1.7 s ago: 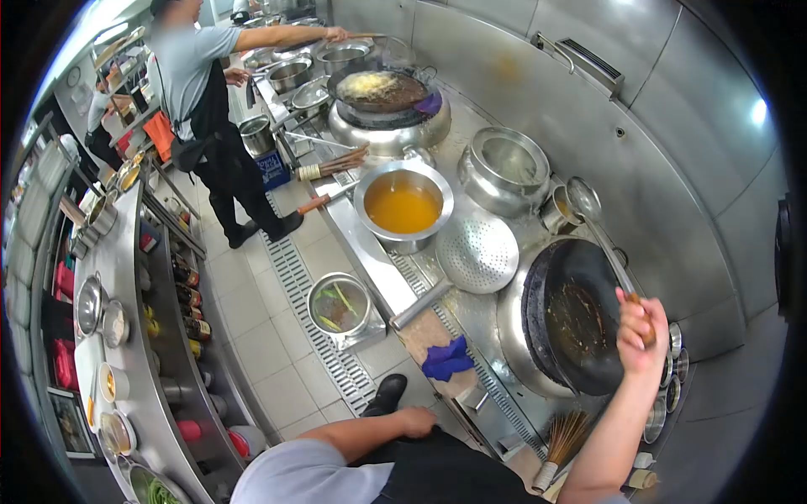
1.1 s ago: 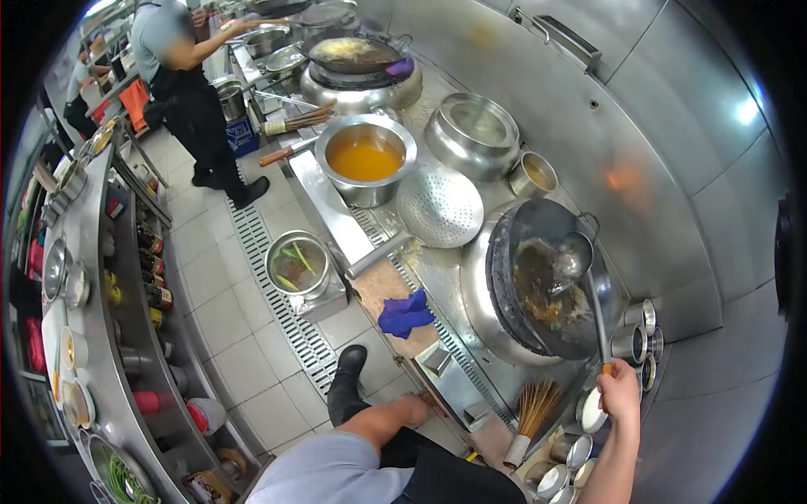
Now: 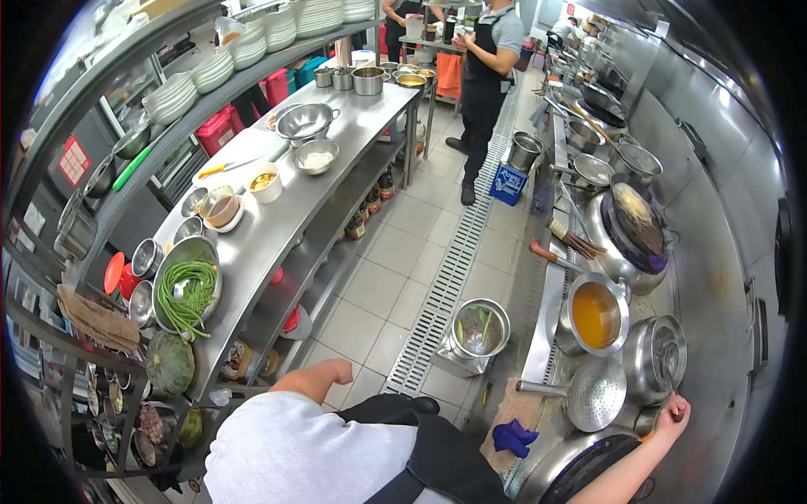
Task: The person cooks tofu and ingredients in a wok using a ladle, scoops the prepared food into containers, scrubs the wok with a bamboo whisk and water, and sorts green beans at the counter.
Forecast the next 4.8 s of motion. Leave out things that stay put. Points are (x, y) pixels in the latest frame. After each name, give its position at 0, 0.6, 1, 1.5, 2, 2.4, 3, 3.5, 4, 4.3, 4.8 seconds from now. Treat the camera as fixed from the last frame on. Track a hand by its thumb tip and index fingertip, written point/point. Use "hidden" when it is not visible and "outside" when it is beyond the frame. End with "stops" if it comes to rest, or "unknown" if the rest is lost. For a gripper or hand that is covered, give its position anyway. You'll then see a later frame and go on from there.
long steel ladle with wooden handle: (654, 465) outside outside outside (593, 498) (588, 491) (598, 483) (596, 468) (575, 461) (588, 454) (620, 433)
bamboo wok whisk: outside outside outside outside outside outside (606, 492) outside outside hidden (592, 492)
left hand: (346, 382)/(341, 379) (394, 383)/(390, 376) (474, 458)/(470, 452) outside outside (571, 467)/(583, 462) (575, 460)/(588, 455) (584, 426)/(588, 422) (520, 434)/(518, 422) (519, 445)/(512, 436) (549, 438)/(555, 426)
right hand: (684, 399)/(674, 390) outside outside outside outside outside outside outside outside outside outside

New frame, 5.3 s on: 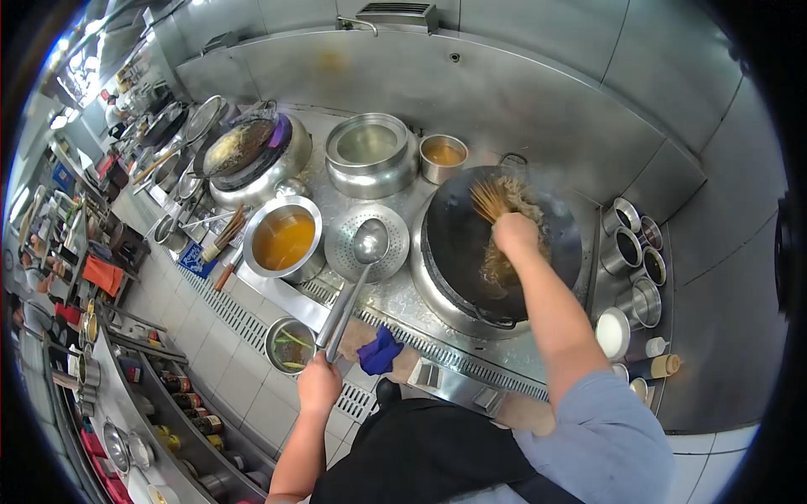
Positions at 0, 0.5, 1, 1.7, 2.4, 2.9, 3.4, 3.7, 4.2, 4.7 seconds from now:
bamboo wok whisk: (494, 204) (465, 204) (487, 259) (519, 241) (517, 233) (498, 242) (482, 262) (488, 233) (479, 231) (568, 157)
left hand: (332, 366)/(324, 356) (333, 361)/(325, 343) (485, 341)/(500, 315) (482, 354)/(499, 319) stops
right hand: (499, 230)/(501, 228) (481, 239)/(482, 231) (509, 272)/(512, 273) (529, 264)/(533, 265) (533, 249)/(536, 246) (520, 261)/(521, 261) (505, 275)/(508, 274) (509, 254)/(511, 248) (501, 260)/(502, 255) (572, 199)/(571, 189)

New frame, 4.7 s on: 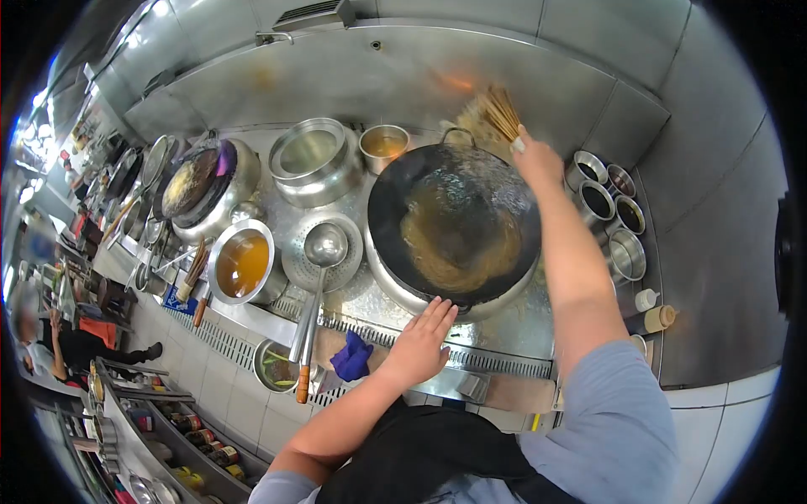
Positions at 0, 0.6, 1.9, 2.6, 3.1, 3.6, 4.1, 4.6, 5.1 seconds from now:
bamboo wok whisk: (506, 120) (542, 320) (531, 365) (533, 346) (530, 345) (530, 345) (530, 345) (530, 345) hidden
black wok: (454, 223) (455, 252) (402, 173) (456, 234) (454, 227) stops
left hand: (446, 346)/(452, 306) (469, 349)/(452, 349) (390, 157)/(380, 173) (465, 326)/(452, 315) (316, 390)/(301, 380) outside outside (346, 502)/(342, 501) outside
right hand: (520, 163)/(518, 153) (578, 358)/(573, 320) (533, 408)/(549, 379) (523, 391)/(533, 359) (466, 389)/(454, 360) (439, 384)/(422, 362) (454, 427)/(438, 412) (461, 437)/(451, 420) (398, 473)/(386, 459)

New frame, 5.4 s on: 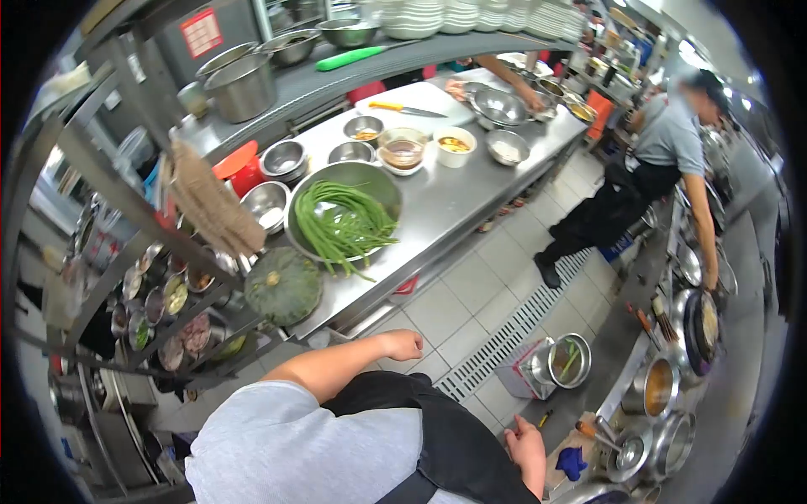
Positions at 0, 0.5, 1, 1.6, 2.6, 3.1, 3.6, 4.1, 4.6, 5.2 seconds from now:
left hand: (420, 356)/(418, 347) (348, 394)/(341, 384) (368, 315)/(372, 304) (357, 273)/(367, 271) (396, 206)/(377, 207) (406, 208)/(387, 211) (371, 217)/(351, 216) (311, 242)/(297, 238) (330, 255)/(329, 255) (308, 234)/(310, 221)
right hand: (504, 434)/(514, 419) (466, 396)/(468, 380) (470, 383)/(471, 369) (460, 335)/(455, 331) (468, 224)/(462, 224) (472, 213)/(464, 213) (467, 225)/(458, 222) (449, 229)/(441, 226) (421, 208)/(412, 203) (412, 213)/(397, 209)

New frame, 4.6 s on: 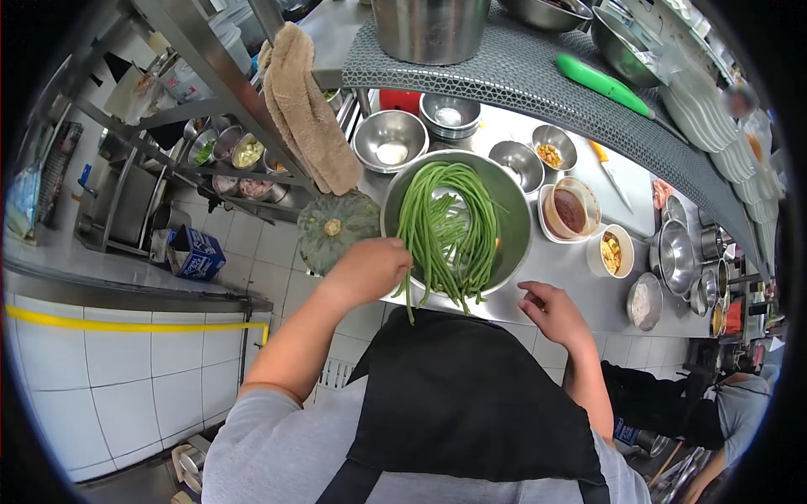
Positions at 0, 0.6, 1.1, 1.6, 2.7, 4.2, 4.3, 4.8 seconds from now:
small steel bowl with white bits: (514, 166) (514, 166) (514, 166) (514, 166) (514, 166) (509, 162) (509, 157) (468, 214)
left hand: (402, 268)/(403, 265) (401, 225)/(417, 213) (432, 248)/(435, 236) (432, 251)/(429, 241) (171, 273)/(188, 269) (448, 302)/(445, 287) (448, 304)/(445, 290) (443, 285)/(442, 272)
right hand: (525, 304)/(523, 288) (513, 300)/(507, 280) (495, 250)/(495, 248) (526, 282)/(526, 284) (472, 279)/(467, 272) (531, 187)/(528, 185) (530, 179)/(528, 180) (503, 250)/(501, 251)

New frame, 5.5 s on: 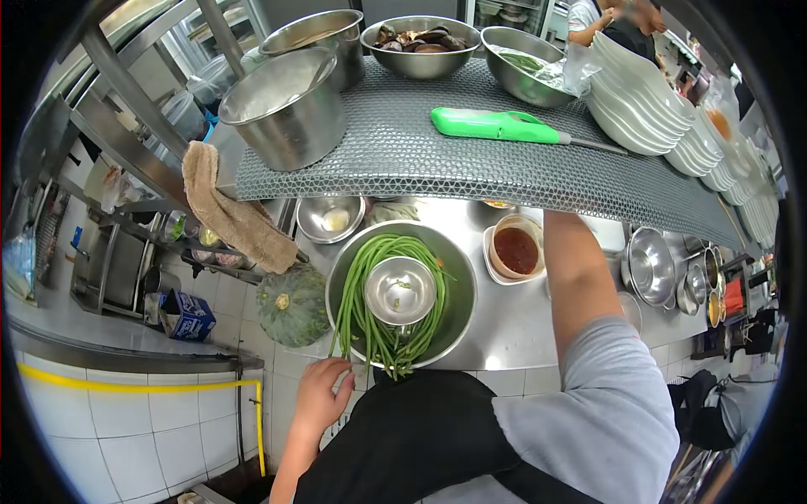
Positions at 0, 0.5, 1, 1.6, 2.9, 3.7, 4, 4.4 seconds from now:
small steel bowl of diced vegetables: (498, 204) (508, 268) (513, 332) (508, 323) stops
plastic tub of brown sauce: (517, 247) (517, 247) (517, 247) (528, 240) hidden (562, 228) stops
left hand: (350, 377)/(348, 367) (360, 380)/(357, 370) (489, 241)/(477, 240) (491, 223)/(488, 229) (448, 247)/(444, 248) (329, 325)/(328, 311) (214, 286)/(199, 270) (187, 176)/(186, 170)
right hand: (531, 172)/(535, 168) (559, 178)/(554, 179) (539, 338)/(539, 344) (569, 311)/(558, 312) (581, 253)/(574, 255) unknown

